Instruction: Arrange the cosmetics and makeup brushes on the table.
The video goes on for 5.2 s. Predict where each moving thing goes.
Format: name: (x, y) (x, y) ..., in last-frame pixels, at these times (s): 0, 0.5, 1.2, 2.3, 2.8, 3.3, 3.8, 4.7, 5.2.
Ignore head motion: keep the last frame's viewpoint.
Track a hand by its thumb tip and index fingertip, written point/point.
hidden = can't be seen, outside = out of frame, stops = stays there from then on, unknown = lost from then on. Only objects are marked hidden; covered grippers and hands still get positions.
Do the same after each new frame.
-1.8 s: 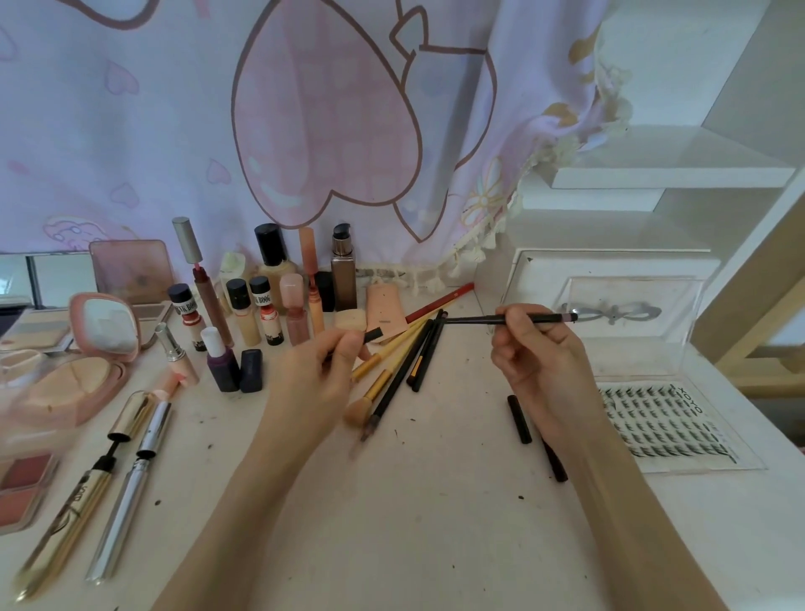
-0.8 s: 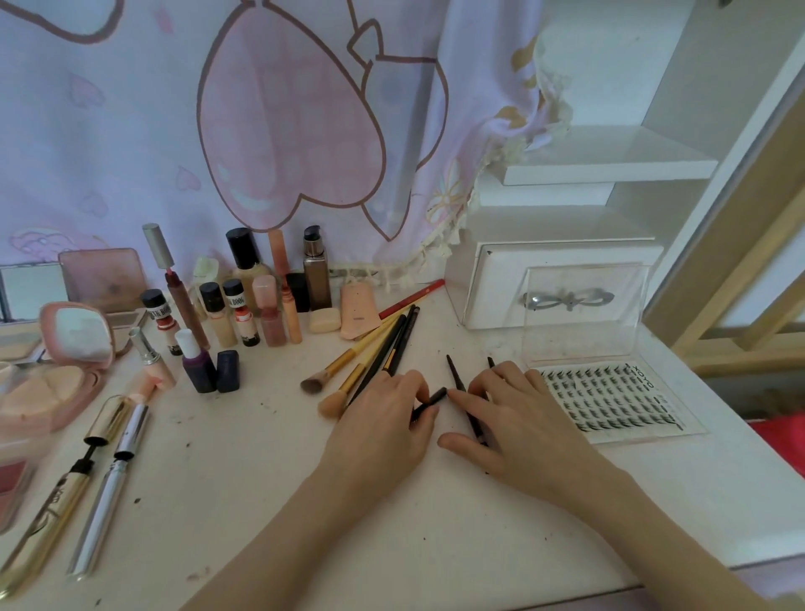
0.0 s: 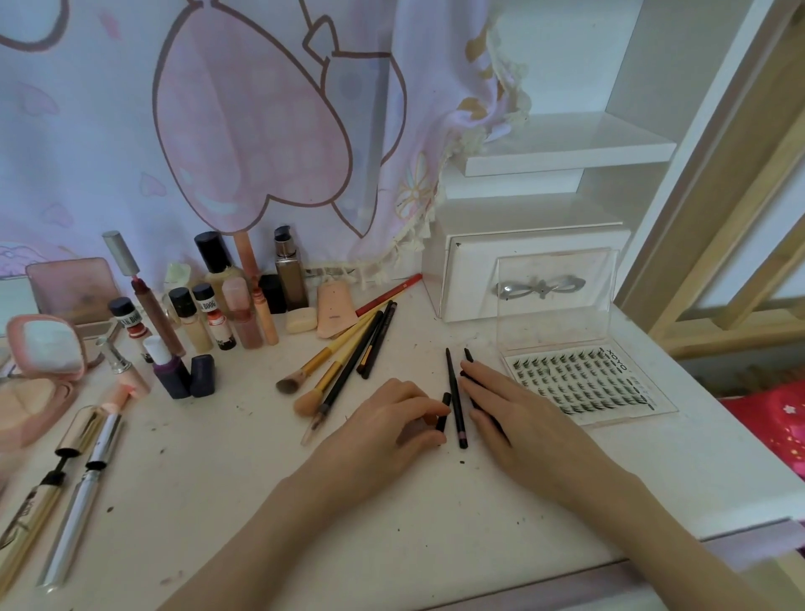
black eyeliner pen with pink band: (455, 399) (455, 399) (463, 398) (412, 427) stops
slim black eyeliner pen: (379, 340) (379, 340) (379, 340) (370, 340) (377, 327) (391, 325) (393, 342) (397, 385) (441, 384)
black pen cap: hidden hidden hidden hidden hidden hidden hidden (319, 354) (390, 415)
black tapered eyeliner pen: (484, 397) (477, 377) (472, 371) (493, 413) stops
left hand: (449, 423)/(461, 394) (461, 415)/(463, 388) (459, 418)/(465, 384) (319, 345)/(328, 323) (358, 351)/(353, 348) (364, 352)/(371, 342) (333, 329)/(347, 317) (297, 320)/(314, 317) (400, 362)/(390, 365)
right hand: (468, 407)/(457, 381) (483, 426)/(470, 400) (475, 393)/(454, 349) (383, 336)/(378, 334) (390, 316)/(386, 314) (407, 303)/(387, 317) (386, 299)/(362, 320) (395, 387)/(370, 391) (421, 355)/(428, 360)

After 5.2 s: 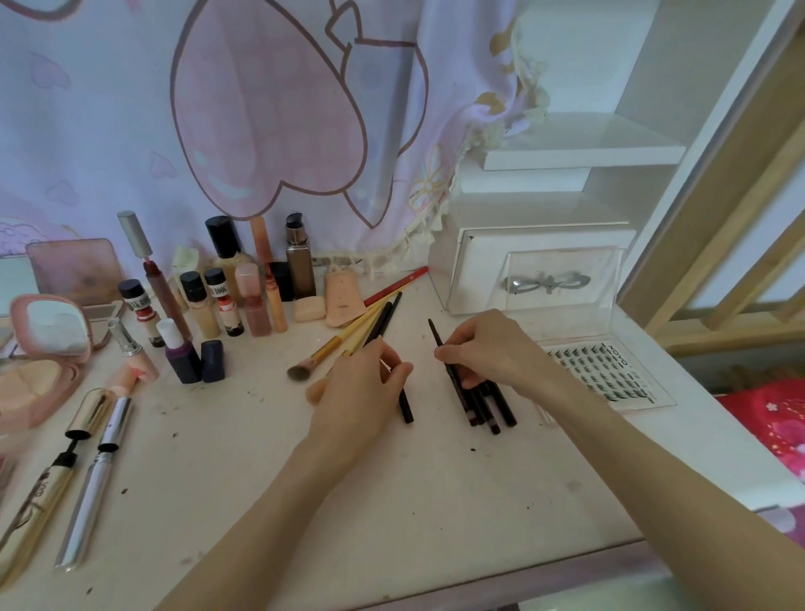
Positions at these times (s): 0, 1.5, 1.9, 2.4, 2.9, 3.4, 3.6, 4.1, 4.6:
black eyeliner pen with pink band: (484, 408) (482, 390) (484, 391) (477, 413) stops
slim black eyeliner pen: (453, 374) (471, 387) (474, 389) (465, 405) stops
black pen cap: (404, 403) (457, 387) (459, 387) (456, 387) (453, 388) stops
long black eyebrow pencil: (376, 328) (376, 328) (376, 328) (376, 328) (334, 372) (352, 309) (360, 327) (412, 326) (471, 328)
clear pencil cap: (324, 420) (324, 420) (324, 420) (313, 398) (302, 375) (290, 352) (295, 340) (319, 353) (357, 346)
black tapered eyeliner pen: (502, 403) (482, 347) (485, 348) (490, 373) (496, 408) stops
left hand: (412, 352)/(402, 355) (458, 385)/(456, 361) (462, 388)/(458, 357) (360, 356)/(358, 337) (358, 381)/(342, 353) (309, 345)/(313, 328) (301, 334)/(304, 326) (311, 332)/(321, 373) (346, 348)/(353, 326)
right hand: (433, 346)/(439, 351) (464, 385)/(447, 353) (465, 385)/(447, 356) (411, 354)/(392, 334) (373, 368)/(357, 359) (367, 315)/(363, 314) (346, 329)/(350, 328) (376, 334)/(385, 337) (449, 280)/(454, 308)

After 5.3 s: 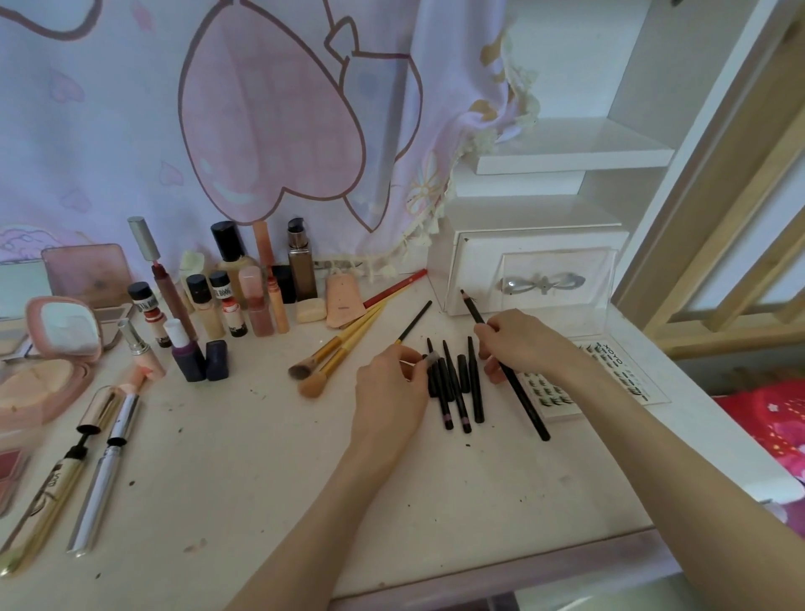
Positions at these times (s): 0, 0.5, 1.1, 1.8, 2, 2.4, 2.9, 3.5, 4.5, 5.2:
black eyeliner pen with pink band: (457, 388) (457, 388) (457, 388) (457, 388) (457, 388) (478, 392) (473, 357) (489, 403) stops
long black eyebrow pencil: (506, 367) (510, 360) (452, 381) (440, 394) stops
clear pencil cap: (425, 362) (444, 361) (435, 370) (423, 379) (424, 376) (435, 380) (434, 372) (433, 363) (433, 363) hidden
red eyeliner pen: (396, 287) (396, 287) (396, 287) (396, 287) (396, 287) (396, 287) (396, 287) (376, 295) (388, 271) (393, 317)
left hand: (426, 350)/(422, 349) (445, 348)/(443, 353) (408, 355)/(395, 363) (411, 370)/(424, 365) (424, 366)/(426, 349) (432, 371)/(439, 351) (437, 376)/(446, 351) (346, 313)/(355, 292) (359, 312)/(342, 276) (347, 297)/(351, 271)
right hand: (478, 324)/(479, 351) (482, 319)/(480, 347) (426, 338)/(433, 361) (434, 351)/(422, 340) (441, 355)/(423, 337) (475, 363)/(463, 328) (472, 373)/(461, 336) (399, 290)/(383, 293) (393, 263)/(389, 266) (375, 311)/(361, 318)

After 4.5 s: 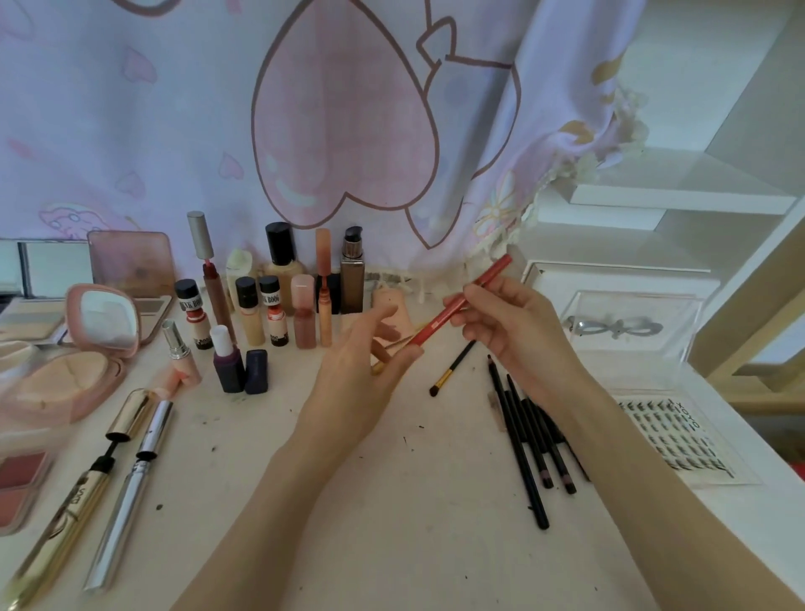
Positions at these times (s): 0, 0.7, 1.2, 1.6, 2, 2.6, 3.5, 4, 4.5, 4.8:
red eyeliner pen: (460, 300) (464, 352) (443, 368) (443, 370) (501, 385) (499, 419) (511, 437) (495, 435) stops
red pen cap: hidden hidden hidden (409, 350) (409, 335) (440, 372) (481, 420) stops
pair of large yellow makeup brushes: (386, 373) (386, 373) (386, 373) (386, 373) (386, 373) (386, 373) (386, 373) (386, 373) (381, 374) (369, 377)
small black and gold brush: (453, 367) (453, 367) (453, 367) (453, 367) (453, 367) (453, 367) (453, 367) (453, 367) (445, 365) (438, 360)
left hand: (421, 340)/(404, 297) (418, 326)/(422, 296) (423, 339)/(434, 342) (412, 330)/(425, 332) (399, 327)/(401, 327) (454, 398)/(444, 408) (486, 425)/(487, 397) (419, 383)/(422, 357) (379, 378)/(367, 355) (353, 382)/(345, 359)
right hand: (465, 290)/(460, 292) (440, 342)/(425, 348) (422, 363)/(408, 362) (399, 369)/(401, 357) (484, 376)/(472, 381) (477, 378)/(488, 382) (494, 427)/(475, 386) (483, 377)/(464, 360) (448, 345)/(438, 348) (447, 344)/(431, 346)

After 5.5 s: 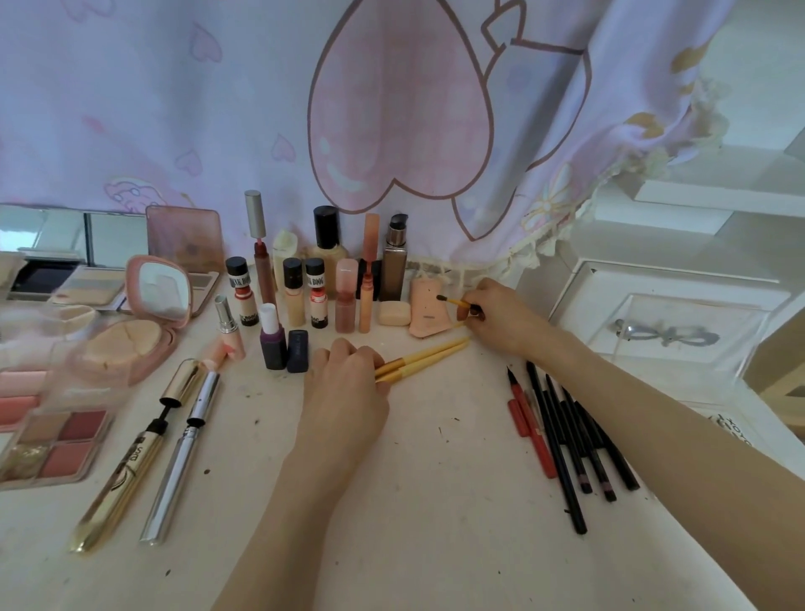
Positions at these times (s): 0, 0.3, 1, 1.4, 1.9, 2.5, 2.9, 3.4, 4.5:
pair of large yellow makeup brushes: (402, 367) (403, 370) (391, 367) (379, 324) (321, 386) (266, 459) (277, 459) (321, 463) (347, 437)
small black and gold brush: (470, 307) (478, 324) (447, 353) (448, 343) (396, 401) (314, 477) (324, 455) (367, 392) (355, 428)
thin yellow makeup brush: (453, 322) (454, 335) (412, 347) (409, 320) (346, 360) (292, 431) (296, 423) (349, 370) hidden
left hand: (389, 368)/(382, 344) (381, 370)/(380, 346) (380, 359)/(381, 342) (376, 307)/(369, 286) (324, 344)/(325, 319) (270, 403)/(249, 375) (268, 421)/(263, 356) (312, 433)/(321, 393) (319, 439)/(334, 412)
right hand: (467, 314)/(457, 318) (468, 326)/(461, 328) (422, 353)/(422, 362) (403, 333)/(417, 352) (353, 377)/(353, 395) (298, 449)/(304, 474) (314, 436)/(327, 445) (337, 384)/(352, 386) (375, 413)/(359, 370)

